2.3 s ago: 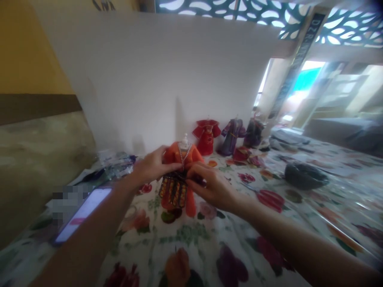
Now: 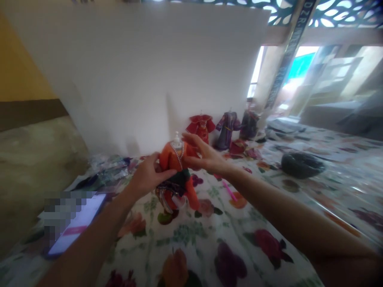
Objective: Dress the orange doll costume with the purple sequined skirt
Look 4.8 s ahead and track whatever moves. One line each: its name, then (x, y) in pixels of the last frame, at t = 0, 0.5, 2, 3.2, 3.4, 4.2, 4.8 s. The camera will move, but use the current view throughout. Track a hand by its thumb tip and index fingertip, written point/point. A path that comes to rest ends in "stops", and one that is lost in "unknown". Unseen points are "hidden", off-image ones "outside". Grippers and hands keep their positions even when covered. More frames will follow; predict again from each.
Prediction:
purple sequined skirt: (171, 187) (169, 190) (172, 189) (172, 193) (172, 196) (174, 198) (173, 195)
left hand: (176, 171)/(168, 162) (175, 165)/(168, 149) (177, 165)/(175, 159) (179, 165)/(174, 163) (179, 166)/(175, 163) (177, 166)/(176, 164) (177, 166)/(176, 166)
right hand: (183, 158)/(181, 135) (181, 162)/(175, 142) (182, 162)/(175, 142) (176, 194)/(175, 187) (170, 194)/(169, 189) (172, 190)/(174, 192) (177, 183)/(178, 186)

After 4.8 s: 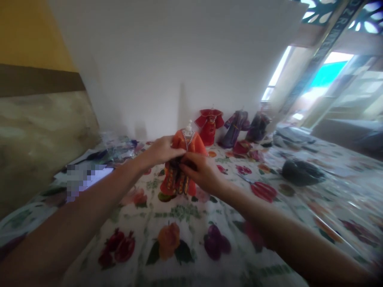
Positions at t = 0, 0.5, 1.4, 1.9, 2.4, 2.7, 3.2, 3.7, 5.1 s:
purple sequined skirt: (177, 175) (177, 171) (180, 167) (181, 165) (183, 165) stops
left hand: (184, 151)/(183, 151) (182, 152)/(181, 149) (183, 150)/(181, 149) (183, 150)/(180, 149) (182, 150)/(179, 149) (181, 152)/(180, 150) (180, 153)/(181, 150) (179, 153)/(180, 149) (171, 152)/(173, 137)
right hand: (182, 166)/(183, 168) (185, 158)/(187, 160) (187, 150)/(192, 152) (186, 151)/(192, 153) (186, 150)/(192, 152) (187, 149)/(191, 151) (184, 149)/(195, 125) (183, 150)/(186, 127) (185, 149)/(188, 127)

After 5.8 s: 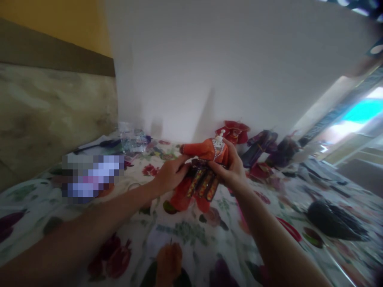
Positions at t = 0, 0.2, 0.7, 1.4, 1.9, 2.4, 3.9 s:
left hand: (189, 164)/(195, 159) (193, 157)/(197, 158) (197, 151)/(195, 153) (196, 157)/(194, 165) (201, 154)/(198, 162) (205, 159)/(202, 165) (197, 168)/(194, 170)

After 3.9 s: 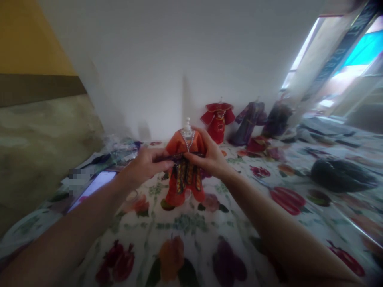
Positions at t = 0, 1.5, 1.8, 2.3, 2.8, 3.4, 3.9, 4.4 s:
left hand: (175, 162)/(173, 165) (169, 147)/(168, 163) (174, 153)/(173, 150) (167, 152)/(171, 137) (173, 151)/(171, 137) (176, 152)/(177, 143) (176, 151)/(180, 142) (173, 153)/(171, 136)

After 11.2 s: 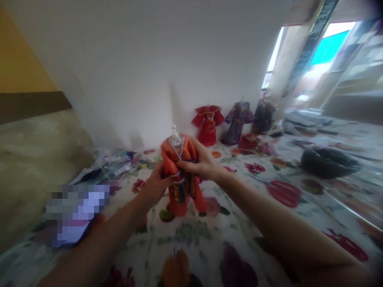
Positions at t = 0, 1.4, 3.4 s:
orange doll costume on mini mannequin: (181, 167) (178, 168) (160, 164)
purple sequined skirt: (183, 185) (186, 184) (169, 174)
left hand: (182, 177)/(179, 163) (178, 169)/(175, 162) (160, 161)/(156, 151)
right hand: (178, 164)/(176, 135) (178, 165)/(175, 135) (185, 154)/(174, 156)

